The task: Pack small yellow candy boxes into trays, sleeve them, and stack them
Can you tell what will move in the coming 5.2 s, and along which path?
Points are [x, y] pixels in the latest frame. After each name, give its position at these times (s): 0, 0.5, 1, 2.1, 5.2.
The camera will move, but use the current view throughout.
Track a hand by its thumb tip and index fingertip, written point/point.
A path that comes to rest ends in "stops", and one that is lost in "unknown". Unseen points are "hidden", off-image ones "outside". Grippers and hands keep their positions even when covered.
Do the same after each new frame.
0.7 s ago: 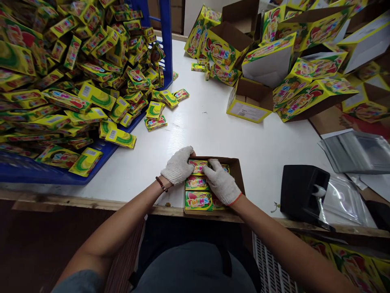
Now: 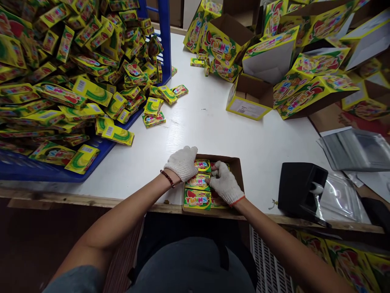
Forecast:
left hand: [195, 170]/[194, 158] [195, 166]/[197, 157] [194, 166]/[198, 157] [187, 158]/[188, 147] [158, 114]/[150, 105]
right hand: [207, 180]/[214, 172] [212, 184]/[213, 180] [212, 189]/[210, 189] [192, 199]/[199, 168] [219, 184]/[210, 176]

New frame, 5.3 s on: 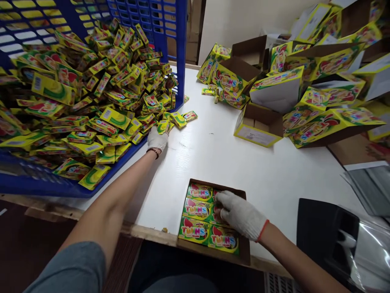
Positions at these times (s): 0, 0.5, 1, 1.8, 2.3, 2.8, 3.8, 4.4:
blue plastic crate: [85, 88] hidden hidden [90, 90] [85, 89] [119, 88] [106, 118] [106, 118]
small yellow candy box: [163, 127] [229, 199] [228, 201] hidden hidden hidden hidden hidden
small yellow candy box: hidden hidden hidden hidden hidden hidden [160, 192] [185, 217]
left hand: [168, 132]/[163, 129] [211, 189]/[208, 168] [215, 209]/[219, 197] outside outside [143, 7]/outside [165, 201]/[152, 186] [179, 227]/[185, 212]
right hand: [224, 210]/[216, 204] [237, 195]/[231, 190] [231, 195]/[229, 194] [226, 209]/[217, 202] [225, 214]/[218, 202] [224, 230]/[217, 214] [204, 228]/[202, 223] [199, 222]/[186, 214]

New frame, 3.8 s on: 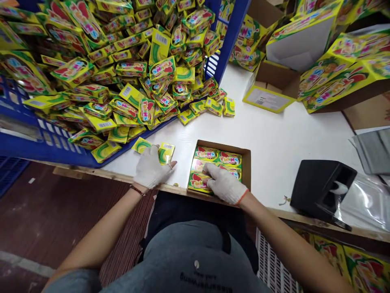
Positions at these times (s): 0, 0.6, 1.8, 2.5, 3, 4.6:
small yellow candy box: [165, 153] [191, 167] [201, 165] stops
small yellow candy box: [143, 146] [143, 146] [207, 148] [204, 152] stops
left hand: [171, 159]/[158, 147] [186, 170]/[191, 161] [194, 140]/[197, 130] [193, 149]/[198, 144] [193, 149]/[198, 142] [180, 153]/[166, 140]
right hand: [207, 179]/[205, 176] [204, 167]/[193, 161] [219, 148]/[216, 140] [213, 162]/[220, 142] [213, 166]/[210, 148] [210, 179]/[212, 170]

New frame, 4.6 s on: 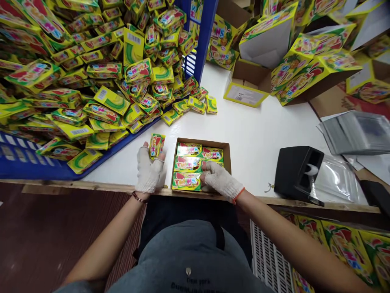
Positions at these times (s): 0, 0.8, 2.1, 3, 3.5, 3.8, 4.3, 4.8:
small yellow candy box: [157, 146] [150, 150] [150, 150] [150, 150] [150, 150] [153, 147] [207, 162] [212, 151]
small yellow candy box: hidden [189, 167] [191, 187] [190, 184] [188, 183] stops
left hand: [165, 155]/[150, 144] [176, 159]/[194, 161] [187, 168]/[206, 176] [177, 171]/[176, 158] [175, 174]/[175, 159] [158, 157]/[146, 142] [188, 172]/[205, 150] [202, 157]/[200, 147]
right hand: [198, 178]/[200, 169] [209, 162]/[205, 152] unknown

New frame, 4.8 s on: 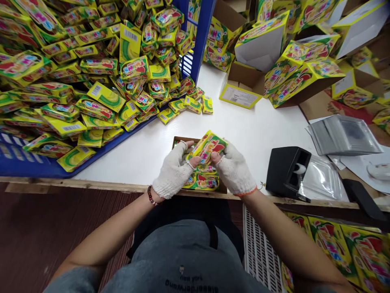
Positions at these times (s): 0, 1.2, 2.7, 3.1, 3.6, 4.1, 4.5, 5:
small yellow candy box: [207, 149] [183, 134] [212, 150] [211, 151] [209, 151] stops
small yellow candy box: [207, 105] [207, 105] [207, 105] [207, 105] [207, 105] [207, 110] [227, 133] [181, 181]
small yellow candy box: [193, 104] [193, 104] [193, 104] [193, 104] [193, 104] [195, 106] [180, 113] [176, 152]
left hand: [197, 155]/[195, 146] [179, 145]/[176, 149] [192, 155]/[191, 154] [206, 162]/[206, 159] [218, 171]/[213, 159] [193, 101]/[193, 104] [177, 113]/[175, 109] [171, 151]/[172, 144]

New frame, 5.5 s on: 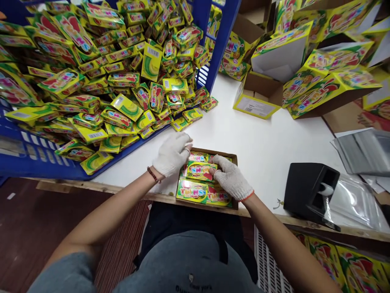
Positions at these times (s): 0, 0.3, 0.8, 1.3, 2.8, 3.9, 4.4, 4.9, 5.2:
small yellow candy box: [202, 171] [207, 163] [210, 173] hidden hidden hidden hidden hidden hidden
small yellow candy box: [179, 124] [181, 121] [183, 127] [182, 141] [192, 159] stops
left hand: [190, 146]/[192, 144] [185, 131]/[184, 125] [182, 137]/[179, 129] [178, 154]/[173, 139] [191, 174]/[196, 164] [195, 191]/[193, 189] [197, 187]/[196, 181] [207, 184]/[206, 169] [155, 128]/[151, 119]
right hand: [211, 169]/[207, 165] [217, 166]/[212, 166] [210, 168]/[201, 166] [197, 174]/[195, 175] [202, 170]/[191, 162] [202, 166]/[196, 157] [207, 161]/[195, 155] [194, 127]/[187, 118] [202, 135]/[198, 125]

